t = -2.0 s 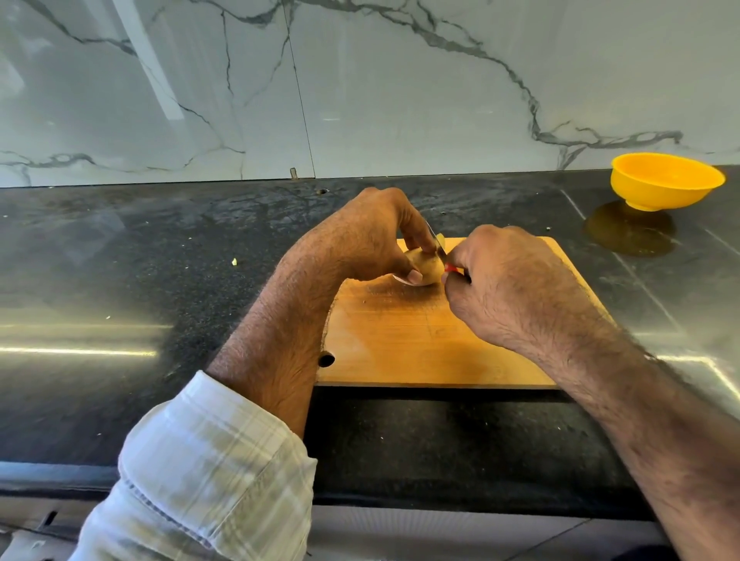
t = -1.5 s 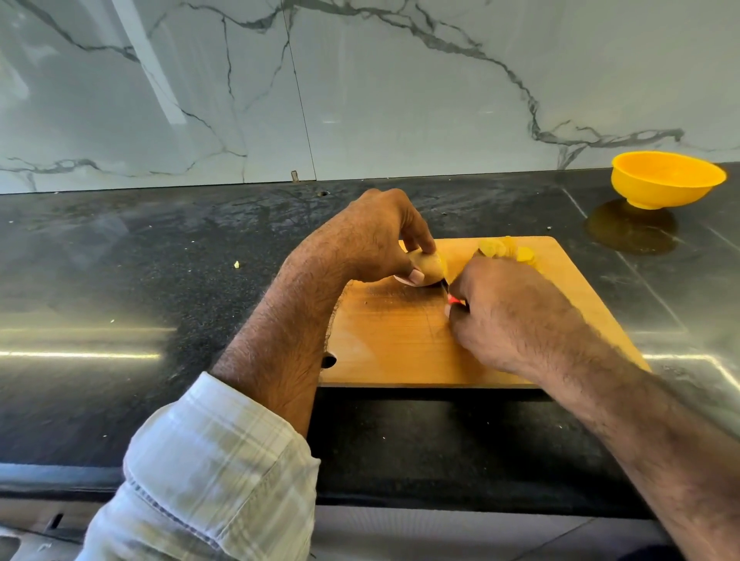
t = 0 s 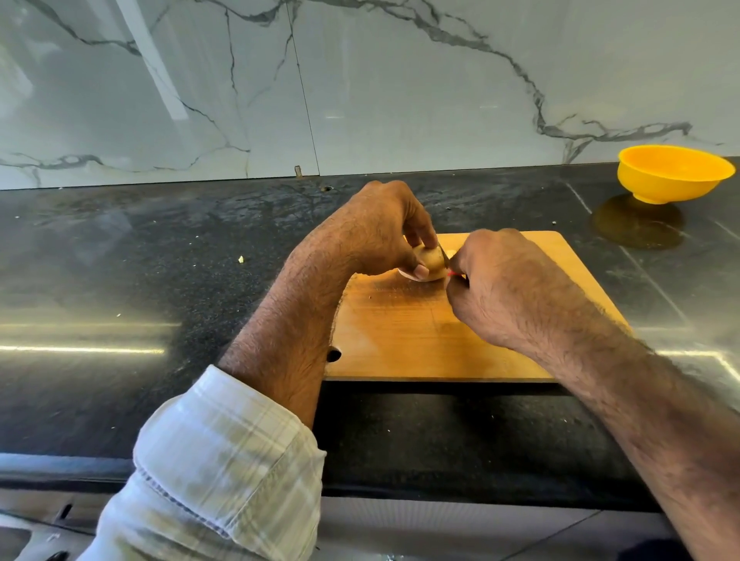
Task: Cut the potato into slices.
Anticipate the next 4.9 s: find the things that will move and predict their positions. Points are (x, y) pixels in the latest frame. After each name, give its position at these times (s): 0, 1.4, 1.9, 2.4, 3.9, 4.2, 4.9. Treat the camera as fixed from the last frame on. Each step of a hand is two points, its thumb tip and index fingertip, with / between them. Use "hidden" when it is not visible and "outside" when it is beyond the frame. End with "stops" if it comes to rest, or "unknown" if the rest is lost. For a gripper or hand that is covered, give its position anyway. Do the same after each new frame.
small knife with red handle: (449, 270) (449, 266) (449, 280) (448, 293) hidden (444, 271) (459, 276)

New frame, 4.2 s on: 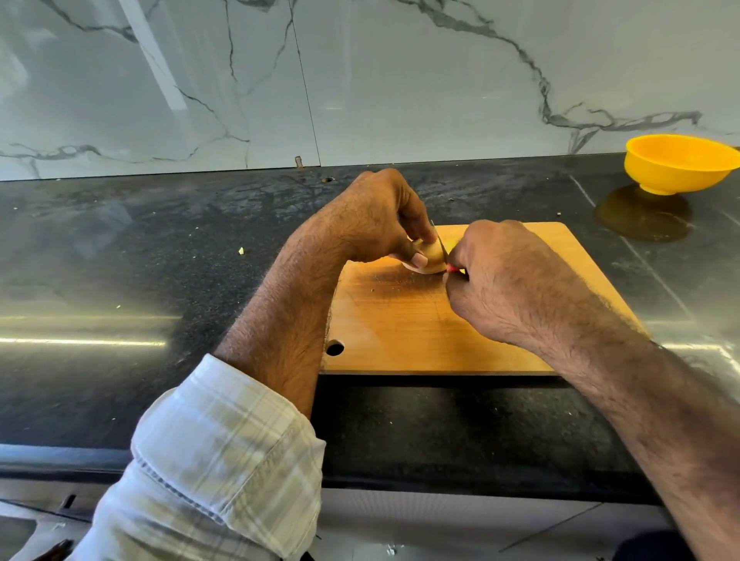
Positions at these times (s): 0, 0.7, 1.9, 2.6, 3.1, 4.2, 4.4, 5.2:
small knife with red handle: (447, 263) (463, 268) (448, 271) (458, 260) (451, 253) (444, 258) (443, 259) (454, 282)
right hand: (439, 283)/(446, 263) (464, 284)/(480, 285) (445, 293)/(454, 276) (456, 263)/(459, 264) (451, 256)/(454, 265) unknown

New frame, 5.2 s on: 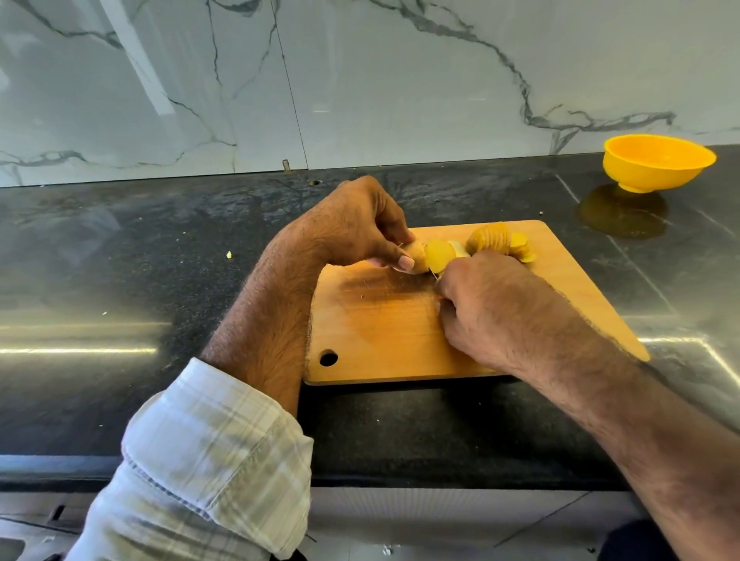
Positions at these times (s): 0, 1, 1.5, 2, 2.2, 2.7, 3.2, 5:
small knife with red handle: (438, 281) (434, 259) (433, 257) (429, 260) (426, 279) (439, 285) (447, 252) (426, 257)
right hand: (448, 308)/(459, 307) (432, 269)/(446, 280) (432, 276)/(445, 276) (421, 286)/(438, 275) (422, 300)/(430, 278) (436, 291)/(437, 280) (449, 254)/(446, 256) (428, 276)/(434, 277)

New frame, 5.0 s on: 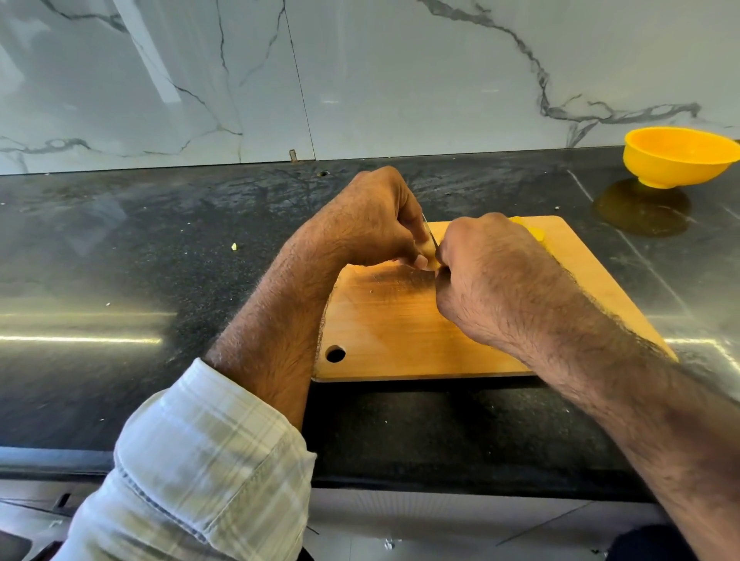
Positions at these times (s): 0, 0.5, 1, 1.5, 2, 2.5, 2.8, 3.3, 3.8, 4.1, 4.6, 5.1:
small knife with red handle: (438, 252) (442, 266) (445, 281) (449, 274) (445, 265) (444, 250) (438, 248) (435, 244) (431, 250) (433, 275) (441, 286) (447, 280)

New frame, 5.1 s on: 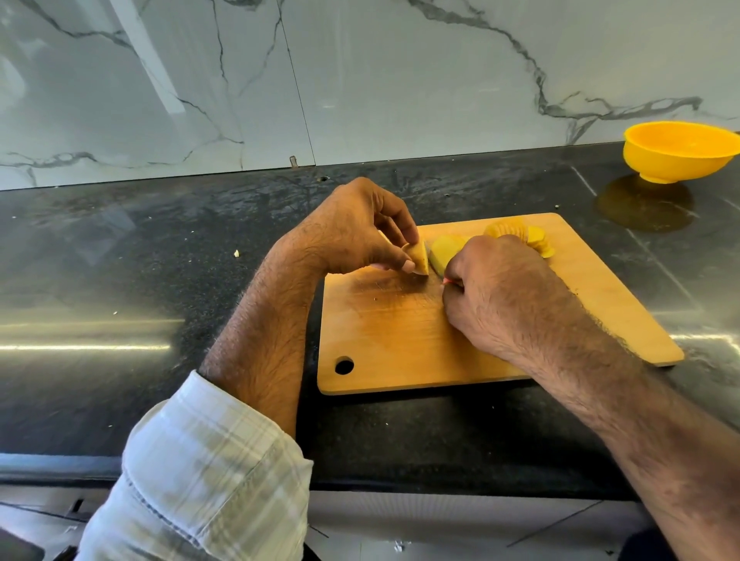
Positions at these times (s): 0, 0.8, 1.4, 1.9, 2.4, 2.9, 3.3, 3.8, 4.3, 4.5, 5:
small knife with red handle: (445, 281) (427, 254) (418, 255) (416, 260) (427, 286) (434, 269) (429, 275) (430, 265) (426, 249) (434, 249) (427, 258)
potato: (417, 257) (415, 258) (412, 254) (410, 255) (412, 254) (412, 254) (411, 257) (411, 250) (408, 244) (410, 244) (409, 238)
left hand: (413, 264)/(414, 242) (415, 263)/(405, 246) (410, 258)/(409, 244) (406, 260)/(407, 244) (409, 259)/(408, 243) (409, 261)/(408, 242) (408, 261)/(405, 243) (407, 250)/(404, 237) (405, 243)/(401, 231) stops
right hand: (447, 292)/(460, 289) (427, 277)/(438, 272) (406, 301)/(431, 262) (412, 279)/(420, 261) (419, 308)/(427, 285) (430, 287)/(441, 264) (410, 284)/(429, 273) (423, 278)/(430, 270) (414, 258)/(416, 245) (425, 260)/(430, 259) (418, 270)/(425, 262)

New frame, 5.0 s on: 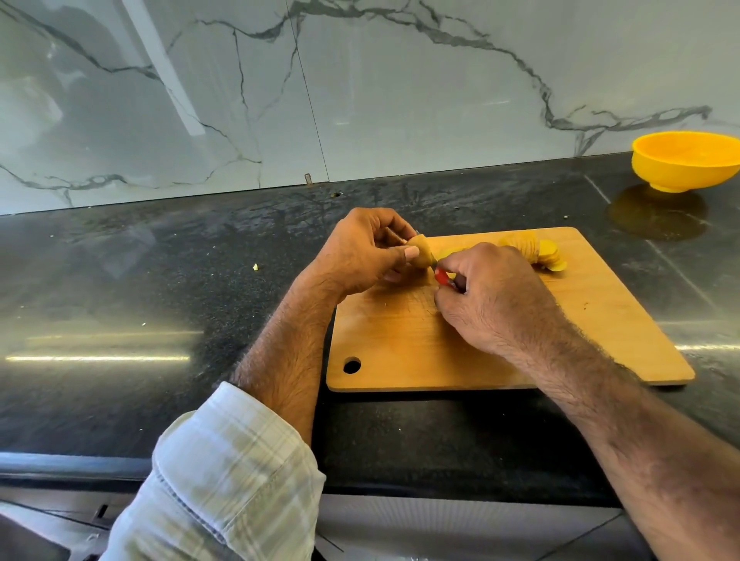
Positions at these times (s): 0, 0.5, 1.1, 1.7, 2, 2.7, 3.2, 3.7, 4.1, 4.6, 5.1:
small knife with red handle: (437, 270) (429, 270) (433, 264) (450, 266) (448, 270) (439, 265) (442, 287) (443, 270) (438, 269) stops
potato: (420, 251) (409, 262) (418, 264) (432, 260) stops
left hand: (414, 251)/(411, 239) (399, 248)/(399, 236) (417, 274)/(412, 257) (426, 264)/(420, 250) (424, 266)/(418, 257) stops
right hand: (428, 282)/(436, 273) (422, 280)/(427, 270) (429, 277)/(433, 271) (452, 278)/(458, 284) (452, 282)/(454, 286) (427, 284)/(441, 278) (433, 302)/(444, 290) (443, 277)/(450, 281) (440, 288)/(448, 280) (445, 280)/(451, 275) (436, 287)/(444, 280)

